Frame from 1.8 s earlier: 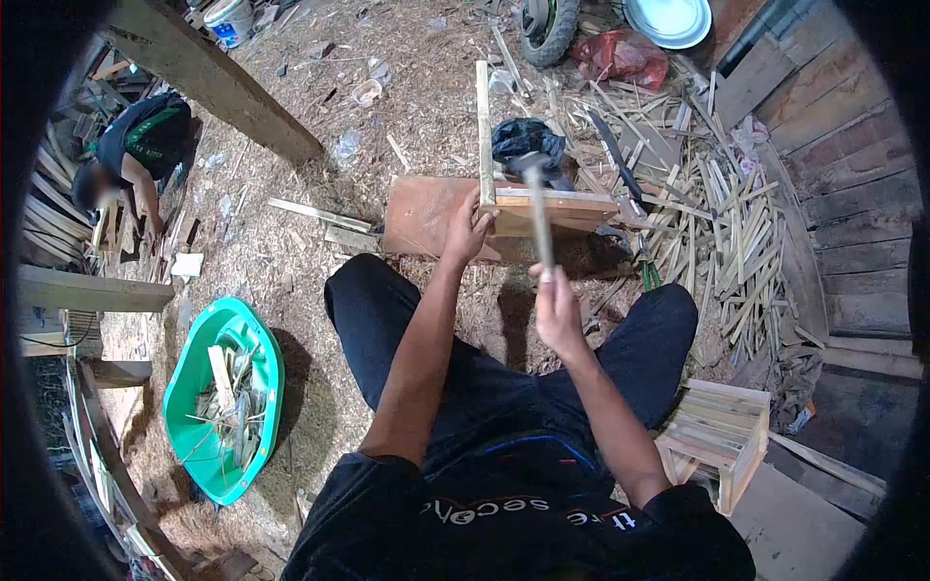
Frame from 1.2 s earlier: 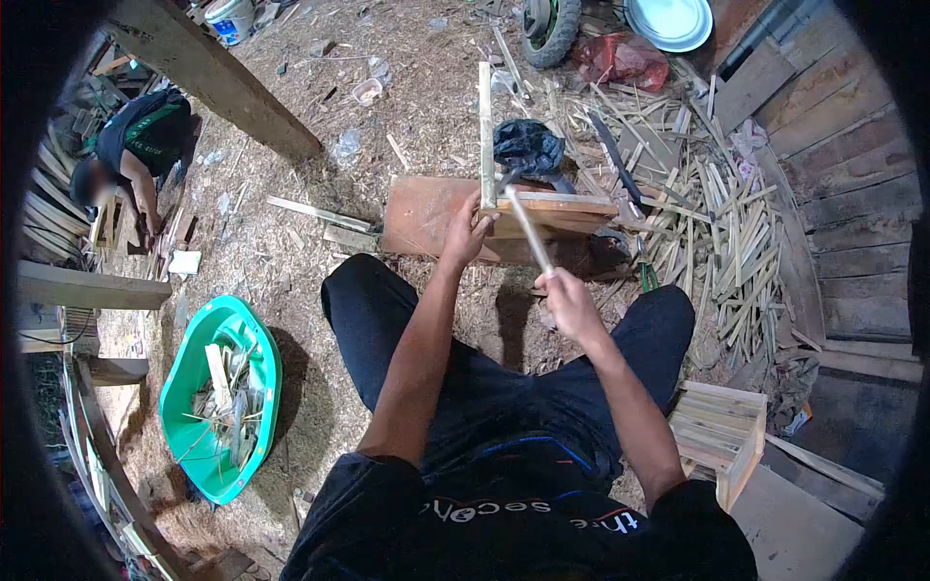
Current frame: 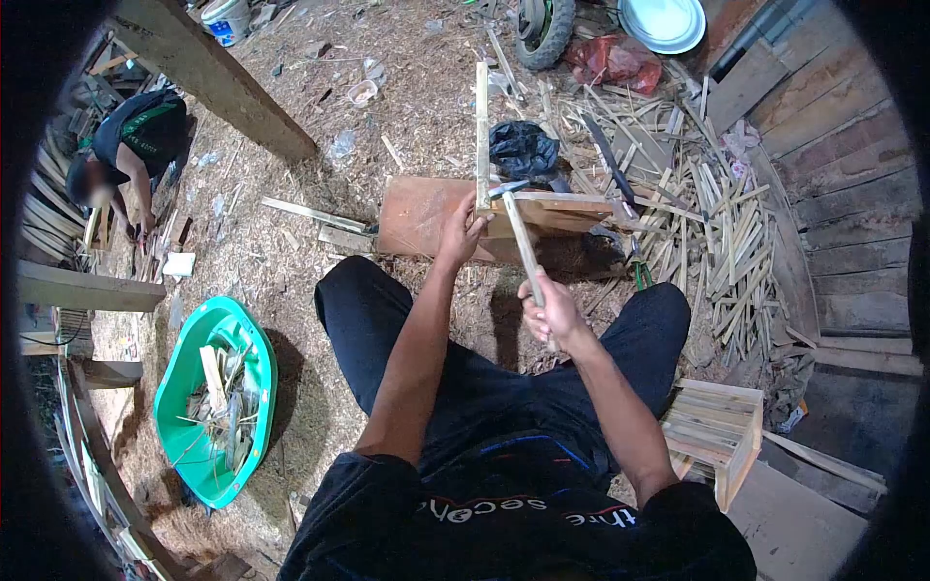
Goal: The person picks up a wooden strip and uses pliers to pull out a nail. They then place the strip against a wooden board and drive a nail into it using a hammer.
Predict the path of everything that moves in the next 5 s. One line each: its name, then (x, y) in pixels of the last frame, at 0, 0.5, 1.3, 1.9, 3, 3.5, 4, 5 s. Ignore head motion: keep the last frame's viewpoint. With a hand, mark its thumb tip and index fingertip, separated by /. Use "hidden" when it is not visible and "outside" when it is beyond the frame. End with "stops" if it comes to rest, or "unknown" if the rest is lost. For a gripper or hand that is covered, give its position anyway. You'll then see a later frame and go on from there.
wooden-handled hammer: (525, 248) (525, 250) (536, 210) (537, 223) (536, 226) (520, 240) (534, 224) (510, 243)
left hand: (492, 217)/(483, 193) (491, 217)/(482, 191) (490, 217)/(482, 191) (489, 219)/(482, 194) (472, 161)/(492, 180) stops
right hand: (542, 269)/(522, 296) (541, 272)/(525, 300) (545, 266)/(546, 275) (548, 275)/(551, 282) (542, 263)/(544, 273) (536, 282)/(540, 293) (539, 276)/(542, 285) (532, 288)/(538, 293)

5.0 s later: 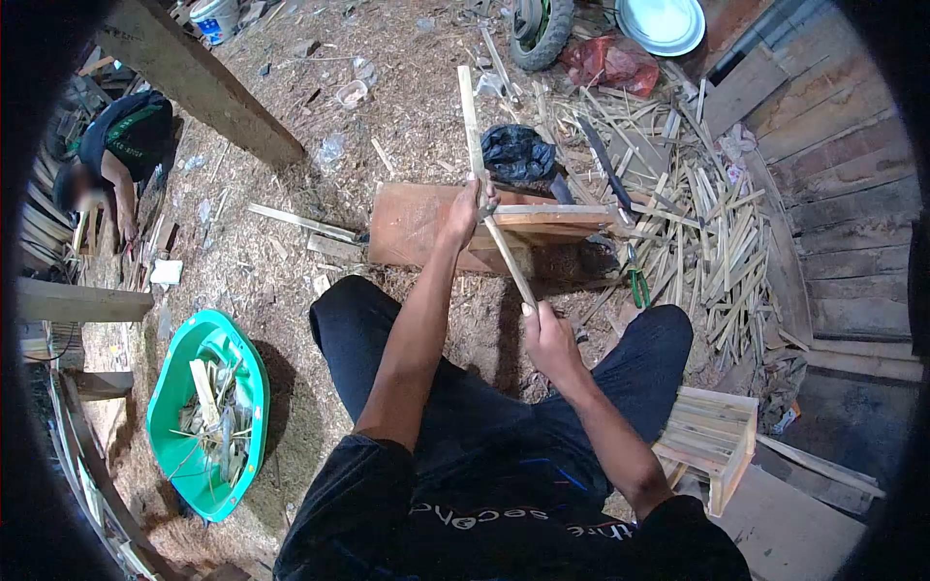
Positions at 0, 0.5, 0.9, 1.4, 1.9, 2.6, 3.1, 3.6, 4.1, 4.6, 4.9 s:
wooden-handled hammer: (509, 260) (539, 248) (535, 264) (528, 268) (529, 261) (528, 262) (523, 266) (526, 269) (542, 256) stops
left hand: (472, 175)/(494, 188) (472, 174)/(491, 191) (469, 172)/(493, 193) (468, 172)/(493, 195) (468, 179)/(497, 190) (498, 235)/(488, 206) (501, 236)/(493, 212) stops
right hand: (531, 307)/(537, 312) (539, 305)/(537, 312) (548, 296)/(532, 322) (540, 301)/(525, 329) (542, 306)/(535, 321) (536, 309)/(533, 317) (537, 311)/(541, 319) (544, 310)/(547, 314) stops

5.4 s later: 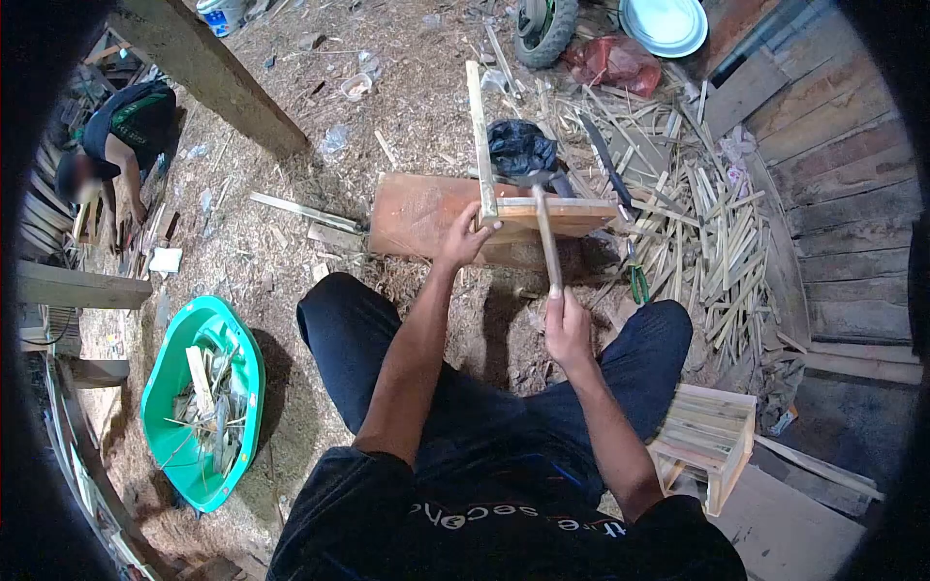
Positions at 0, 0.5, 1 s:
wooden-handled hammer: (549, 244) (530, 256) (525, 253)

